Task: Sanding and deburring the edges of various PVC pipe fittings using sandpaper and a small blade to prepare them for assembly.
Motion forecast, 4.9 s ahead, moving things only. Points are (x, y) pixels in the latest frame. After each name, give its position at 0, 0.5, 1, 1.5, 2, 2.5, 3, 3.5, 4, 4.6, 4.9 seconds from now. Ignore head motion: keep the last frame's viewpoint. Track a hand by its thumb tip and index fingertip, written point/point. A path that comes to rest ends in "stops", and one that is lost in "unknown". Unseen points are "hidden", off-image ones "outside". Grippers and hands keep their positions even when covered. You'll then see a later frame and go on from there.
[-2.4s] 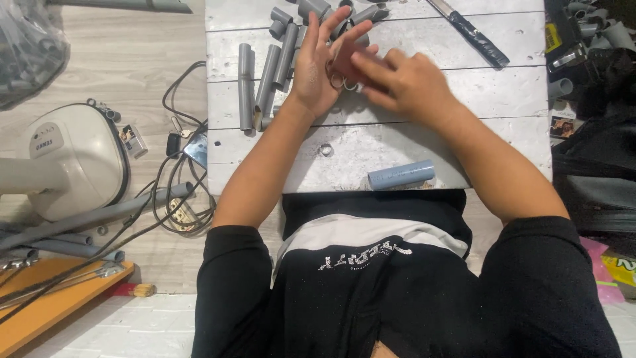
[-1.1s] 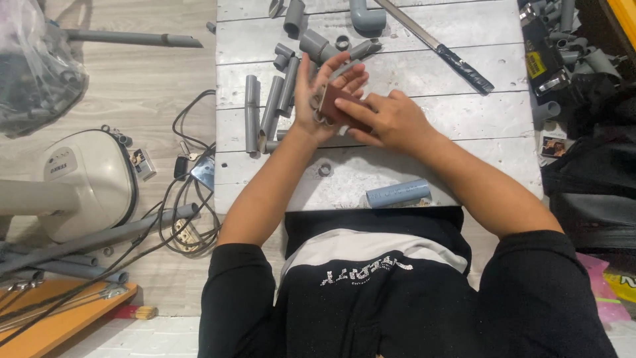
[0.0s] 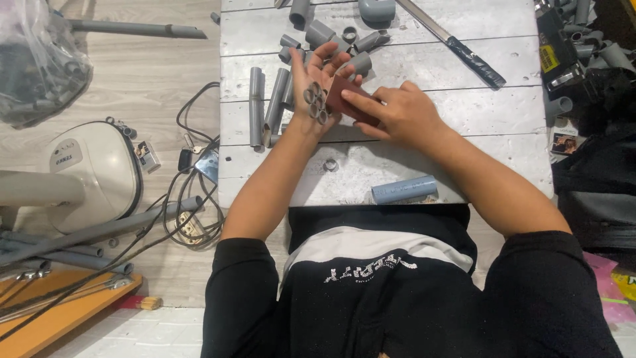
folded red-brown sandpaper: (350, 99) (341, 119) (373, 74) (376, 68) (381, 64) (389, 60) (385, 59) (384, 62) (380, 75) (378, 72) (376, 71)
cluster of joined gray PVC rings: (316, 101) (332, 89) (344, 76) (347, 72) (347, 68) (346, 70) (367, 70) (366, 70) (364, 69) (360, 62) (360, 61)
left hand: (290, 46)/(335, 46) (305, 48)/(345, 56) (322, 45)/(351, 45) (362, 76)/(354, 37) (362, 73)/(355, 33) (364, 73)/(355, 34) (363, 66)/(352, 37) (360, 63)/(363, 46) (361, 62)/(365, 42) (356, 58)/(356, 33) (357, 59)/(353, 34)
right hand: (359, 125)/(348, 94) (348, 133)/(338, 120) (375, 98)/(379, 68) (377, 95)/(390, 58) (409, 61)/(397, 77) (414, 54)/(418, 39) (378, 88)/(385, 76) (382, 90)/(381, 78) (376, 96)/(377, 69) (379, 98)/(373, 67) (375, 99)/(372, 65)

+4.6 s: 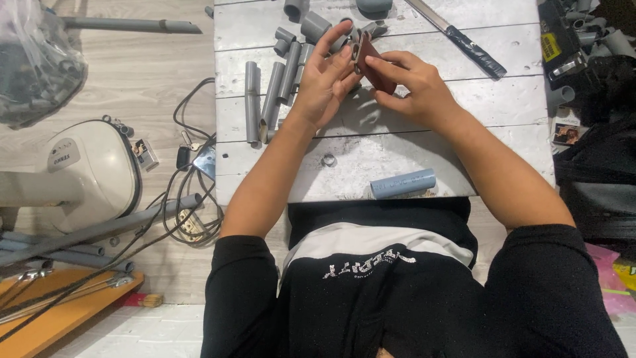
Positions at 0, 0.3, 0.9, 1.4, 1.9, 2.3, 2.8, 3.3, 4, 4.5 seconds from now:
folded red-brown sandpaper: (374, 64) (372, 63) (370, 68) (371, 67) (371, 64) (371, 66) (374, 66) (375, 65) (371, 75) (372, 78)
cluster of joined gray PVC rings: (356, 54) (355, 53) (355, 48) (357, 54) (357, 50) (354, 48) (359, 52) (361, 53) (356, 62) (358, 68)
left hand: (351, 50)/(350, 24) (352, 51)/(348, 25) (351, 50)/(343, 24) (355, 54)/(354, 30) (351, 50)/(348, 27) (349, 49)/(344, 27) (357, 54)/(351, 29) (360, 58)/(351, 32) (351, 61)/(346, 40) (352, 72)/(349, 51)
right hand: (376, 90)/(368, 59) (371, 91)/(368, 57) (367, 95)/(365, 57) (369, 94)/(368, 55) (367, 94)/(370, 50) (367, 96)/(368, 53) (368, 91)/(371, 49) (370, 91)/(373, 48) (366, 102)/(371, 63) (368, 104)/(371, 66)

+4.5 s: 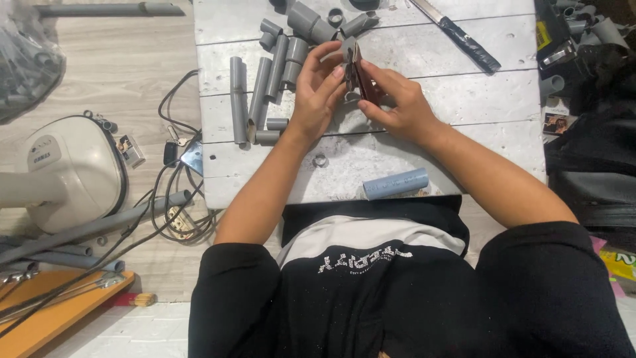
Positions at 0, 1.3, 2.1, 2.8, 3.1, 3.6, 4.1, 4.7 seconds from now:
folded red-brown sandpaper: (365, 76) (362, 68) (383, 50) (385, 50) (380, 56) (374, 56) (366, 65) (369, 62)
cluster of joined gray PVC rings: (350, 66) (345, 61) (345, 64) (356, 73) (358, 73) (353, 71) (346, 54) (352, 52)
left hand: (343, 69)/(340, 47) (340, 63)/(338, 43) (336, 64)/(339, 42) (346, 72)/(349, 58) (347, 72)/(349, 58) (339, 70)/(345, 53) (342, 58)/(344, 35) (349, 60)/(349, 26)
right hand: (361, 102)/(363, 63) (358, 93)/(360, 55) (377, 77)/(387, 35) (380, 76)/(391, 33) (377, 81)/(383, 41) (371, 80)/(375, 39) (365, 98)/(362, 60) (365, 91)/(364, 51)

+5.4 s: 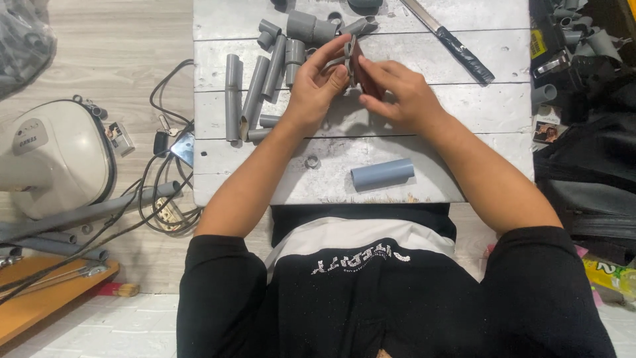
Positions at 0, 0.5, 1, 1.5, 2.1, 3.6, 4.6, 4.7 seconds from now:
folded red-brown sandpaper: (366, 68) (364, 69) (370, 55) (370, 60) (366, 60) (359, 65) (360, 64) (370, 55)
left hand: (347, 69)/(349, 38) (346, 67)/(347, 37) (347, 62)/(346, 34) (338, 55)/(353, 49) (340, 62)/(345, 42) (334, 55)/(343, 43) (337, 62)/(342, 45) (340, 63)/(346, 43)
right hand: (361, 99)/(361, 59) (359, 100)/(358, 61) (368, 85)/(370, 47) (373, 83)/(369, 56) (366, 88)/(364, 56) (359, 94)/(358, 63) (360, 94)/(361, 60) (367, 83)/(370, 49)

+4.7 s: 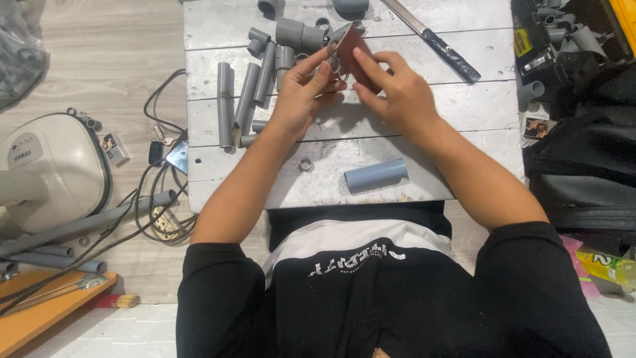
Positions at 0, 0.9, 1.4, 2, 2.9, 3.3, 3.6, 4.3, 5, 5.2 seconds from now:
right hand: (357, 86)/(357, 52) (351, 99)/(351, 65) (351, 95)/(349, 62) (352, 94)/(350, 61) (356, 90)/(354, 59) (354, 88)/(353, 55) (361, 84)/(362, 49) (354, 95)/(353, 61) (366, 79)/(366, 46) (355, 86)/(356, 53)

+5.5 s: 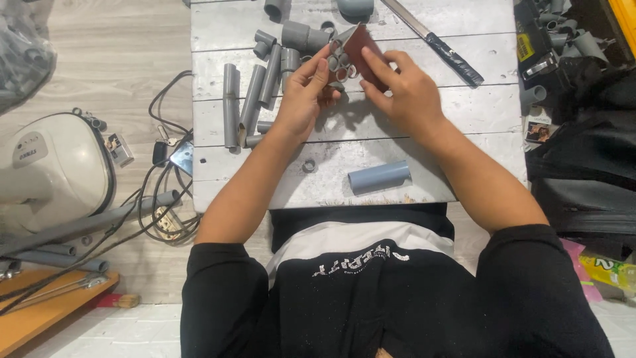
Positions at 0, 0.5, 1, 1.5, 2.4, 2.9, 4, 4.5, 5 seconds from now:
folded red-brown sandpaper: (366, 56) (365, 58) (356, 67) (360, 70) (365, 64) (366, 63) (366, 68) (370, 60) (358, 69)
left hand: (326, 62)/(332, 46) (329, 63)/(334, 48) (332, 64)/(338, 47) (336, 65)/(341, 48) (335, 66)/(339, 47) (335, 67)/(341, 50) (340, 70)/(346, 53) (337, 69)/(344, 52) (335, 68)/(338, 51)
right hand: (364, 82)/(365, 51) (362, 86)/(365, 52) (359, 93)/(357, 62) (358, 97)/(359, 65) (360, 88)/(362, 57) (361, 87)/(363, 56) (361, 94)/(363, 62) (366, 83)/(368, 53) (357, 95)/(356, 63)

